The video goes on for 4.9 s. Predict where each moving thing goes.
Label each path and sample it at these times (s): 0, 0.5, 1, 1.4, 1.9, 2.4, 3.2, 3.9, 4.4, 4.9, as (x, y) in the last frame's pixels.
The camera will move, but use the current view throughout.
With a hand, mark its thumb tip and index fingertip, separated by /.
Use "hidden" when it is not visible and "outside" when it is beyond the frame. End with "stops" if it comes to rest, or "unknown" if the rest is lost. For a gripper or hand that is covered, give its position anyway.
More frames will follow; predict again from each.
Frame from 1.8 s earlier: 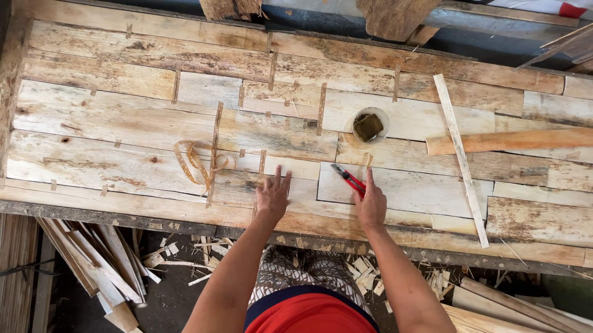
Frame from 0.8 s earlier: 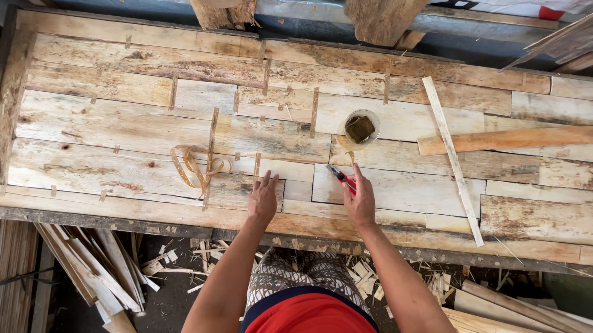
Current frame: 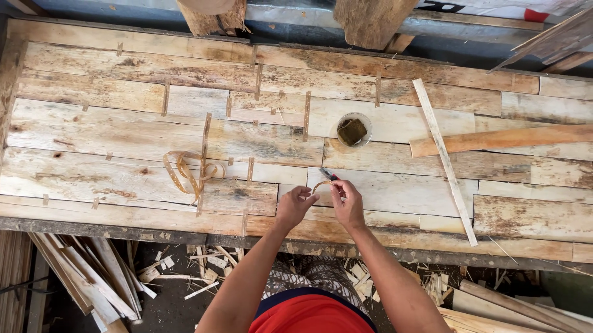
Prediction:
short strip of brown tape: (321, 184) (325, 189) (316, 182) (308, 180) stops
left hand: (317, 196)/(307, 191) (319, 198)/(316, 200) (313, 197)/(312, 201) (308, 194)/(306, 197) (307, 190)/(306, 194) stops
right hand: (331, 187)/(332, 183) (337, 177)/(339, 176) (321, 171)/(322, 169) (310, 167)/(311, 166) (308, 165)/(311, 165) (309, 164)/(312, 165) (308, 165)/(313, 165) (308, 165)/(313, 165) (309, 161)/(317, 159) (311, 162)/(312, 160)

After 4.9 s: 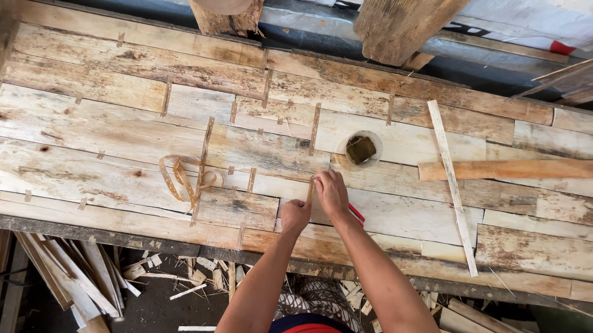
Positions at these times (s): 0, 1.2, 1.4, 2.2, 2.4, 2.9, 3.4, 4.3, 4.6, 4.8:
left hand: (309, 204)/(306, 208) (310, 204)/(306, 207) (309, 204)/(306, 207) (297, 199)/(299, 174) (298, 198)/(299, 175) (298, 198)/(300, 175) (303, 199)/(303, 175) stops
right hand: (315, 180)/(316, 178) (322, 194)/(315, 165) (322, 189)/(314, 164) (322, 184)/(315, 160) (318, 177)/(321, 168) (318, 182)/(321, 172) (317, 179)/(319, 176) (315, 192)/(323, 181) (310, 185)/(325, 171) (308, 185)/(324, 166)

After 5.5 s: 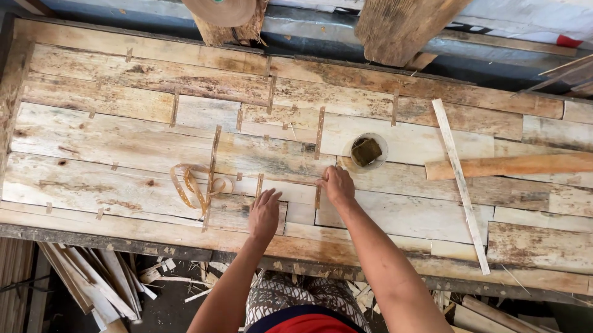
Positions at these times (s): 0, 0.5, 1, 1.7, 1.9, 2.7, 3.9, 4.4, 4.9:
red utility knife: (354, 212) (354, 212) (354, 212) (354, 212) (344, 205) (331, 216) (307, 218) (299, 220) (299, 220)
left hand: (278, 202)/(281, 190) (274, 224)/(277, 202) (278, 225)/(278, 203) (286, 227)/(277, 204) (286, 226)/(279, 211) (281, 235)/(287, 222) stops
right hand: (316, 182)/(328, 179) (319, 201)/(323, 197) (295, 238)/(291, 222) (316, 219)/(311, 211) (341, 208)/(348, 194) (328, 219)/(329, 210) (315, 221)/(303, 212) (309, 225)/(295, 216) (308, 226)/(294, 216)

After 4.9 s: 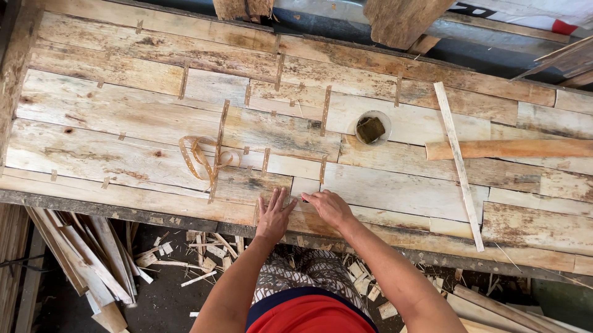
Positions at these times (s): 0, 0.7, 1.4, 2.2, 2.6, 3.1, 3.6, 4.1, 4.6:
red utility knife: (307, 199) (308, 202) (323, 194) (323, 193) (309, 200) (304, 201) (303, 201) (306, 200) (310, 201)
right hand: (315, 204)/(302, 196) (320, 206)/(304, 199) (330, 201)/(322, 191) (331, 198)/(322, 188) (318, 204)/(306, 198) (314, 205)/(302, 198) (319, 207)/(301, 197) (325, 206)/(304, 196) (330, 207)/(309, 197)

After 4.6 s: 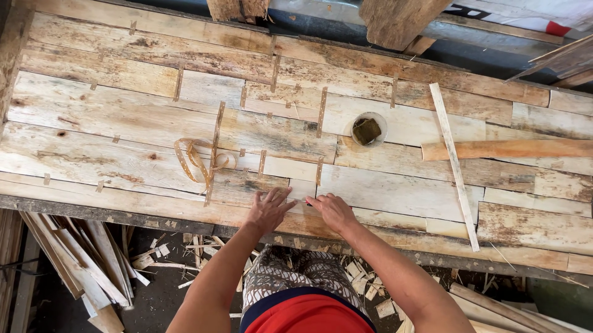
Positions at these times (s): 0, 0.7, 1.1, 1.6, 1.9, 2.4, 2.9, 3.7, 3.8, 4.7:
red utility knife: (309, 203) (318, 203) (322, 205) (330, 205) (339, 201) (351, 191) stops
long pale veneer strip: (359, 216) (359, 216) (359, 216) (359, 216) (359, 216) (359, 216) (367, 217) (368, 206) stops
left hand: (283, 215)/(295, 201) (283, 215)/(296, 201) (284, 215)/(296, 201) (285, 216)/(296, 201) (286, 216)/(295, 195) (286, 217)/(295, 191) (285, 216)/(295, 191) (283, 217)/(291, 202) (282, 217)/(292, 196) (283, 215)/(289, 214)
right hand: (329, 208)/(308, 199) (335, 207)/(315, 198) (339, 210)/(320, 200) (349, 210)/(328, 202) (341, 206)/(335, 199) (343, 196)/(343, 184) (328, 221)/(325, 201) (307, 218)/(307, 209) (308, 217)/(308, 212) (326, 200)/(326, 189)

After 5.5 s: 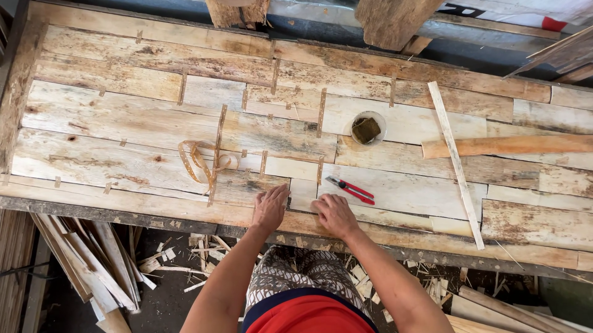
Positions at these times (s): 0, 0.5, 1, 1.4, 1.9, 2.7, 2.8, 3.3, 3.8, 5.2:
left hand: (279, 207)/(288, 192) (286, 210)/(289, 198) (289, 212)/(290, 197) (288, 212)/(291, 198) (288, 212)/(291, 198) (288, 212)/(291, 191) (288, 212)/(291, 191) (287, 211)/(290, 190) (291, 211)/(289, 191) (293, 207)/(287, 193)
right hand: (322, 215)/(316, 202) (317, 216)/(308, 207) (319, 216)/(309, 204) (323, 219)/(315, 204) (323, 220)/(315, 205) (326, 215)/(313, 205) (323, 215)/(314, 205) (321, 216)/(314, 204) (321, 209)/(317, 199) (329, 190)/(325, 174)

